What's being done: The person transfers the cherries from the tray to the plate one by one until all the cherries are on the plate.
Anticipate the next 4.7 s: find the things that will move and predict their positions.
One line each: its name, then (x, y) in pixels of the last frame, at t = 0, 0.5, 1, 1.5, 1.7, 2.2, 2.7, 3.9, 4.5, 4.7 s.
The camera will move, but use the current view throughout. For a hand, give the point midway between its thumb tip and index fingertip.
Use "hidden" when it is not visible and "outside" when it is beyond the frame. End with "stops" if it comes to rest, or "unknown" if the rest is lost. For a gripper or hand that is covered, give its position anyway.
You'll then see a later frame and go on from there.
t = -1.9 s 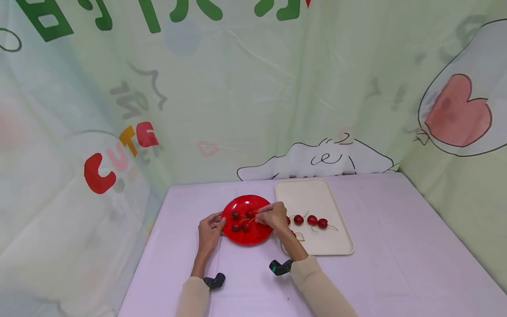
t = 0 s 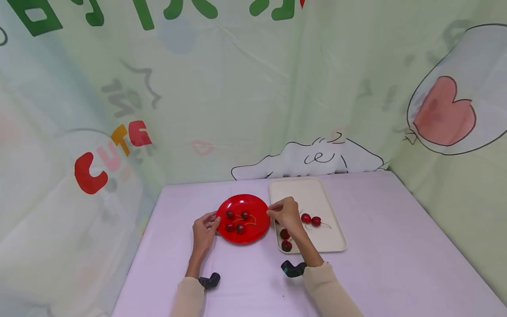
pair of red cherries: (286, 240) (286, 240) (286, 240) (286, 240) (286, 240) (287, 242) (288, 238) (283, 232) stops
right hand: (280, 209) (297, 213) (307, 220) (309, 232) (308, 233) (308, 232) (310, 230) (305, 228) stops

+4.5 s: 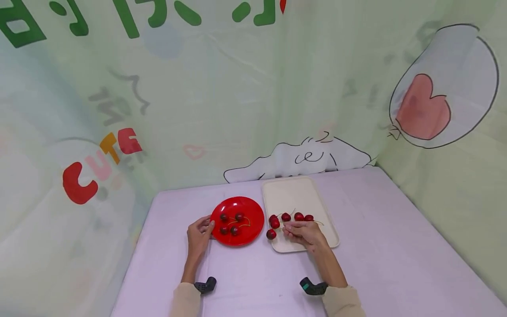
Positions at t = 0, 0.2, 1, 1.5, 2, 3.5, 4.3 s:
pair of red cherries: (273, 229) (273, 229) (266, 226) (260, 224) (253, 224) (248, 224) (247, 224)
right hand: (296, 226) (295, 226) (289, 221) (283, 220) (278, 216) (271, 215) (271, 216)

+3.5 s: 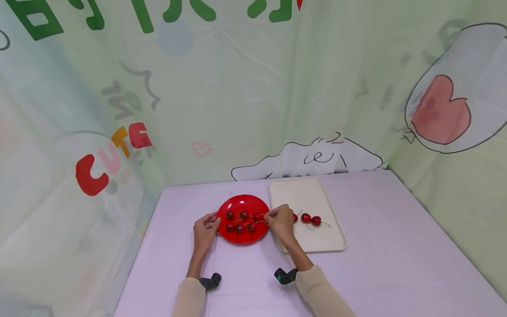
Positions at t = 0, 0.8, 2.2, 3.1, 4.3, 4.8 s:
right hand: (278, 215) (278, 216) (315, 211) (341, 216) (341, 222) (346, 220)

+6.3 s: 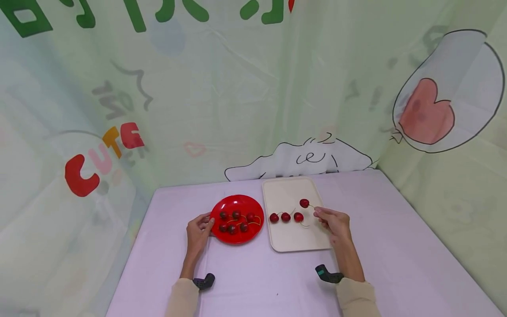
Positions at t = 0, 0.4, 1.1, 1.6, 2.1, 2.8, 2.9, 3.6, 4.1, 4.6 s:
single red cherry: (304, 203) (295, 204) (289, 202) (284, 202) (278, 202) (271, 205) (270, 205) (261, 205) (257, 206) (251, 206)
right hand: (326, 208) (317, 208) (312, 205) (307, 204) (301, 204) (293, 205) (292, 205) (282, 201) (279, 201) (272, 201)

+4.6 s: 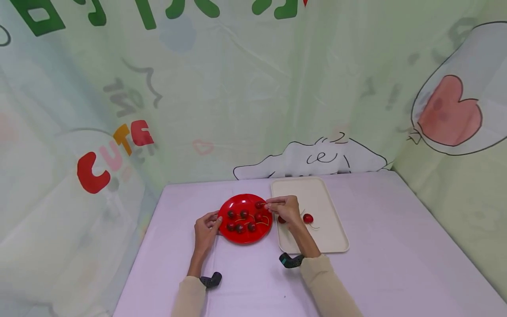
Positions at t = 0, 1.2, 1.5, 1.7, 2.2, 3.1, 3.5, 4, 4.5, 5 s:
right hand: (281, 202) (277, 207) (278, 208) (278, 207) (287, 205) (319, 209) (327, 210) (325, 226) (317, 228) (311, 227)

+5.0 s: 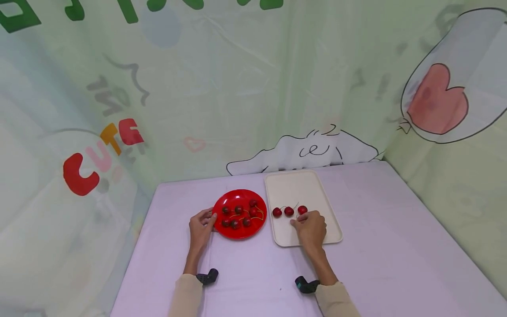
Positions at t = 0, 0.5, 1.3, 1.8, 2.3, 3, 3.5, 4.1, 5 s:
single red cherry: (303, 210) (305, 210) (308, 214) (305, 212) (298, 211) (291, 208) (290, 208) (285, 205) (279, 203)
right hand: (305, 220) (311, 217) (323, 211) (321, 208) (317, 207) (313, 206) (312, 206) (308, 202) (301, 199)

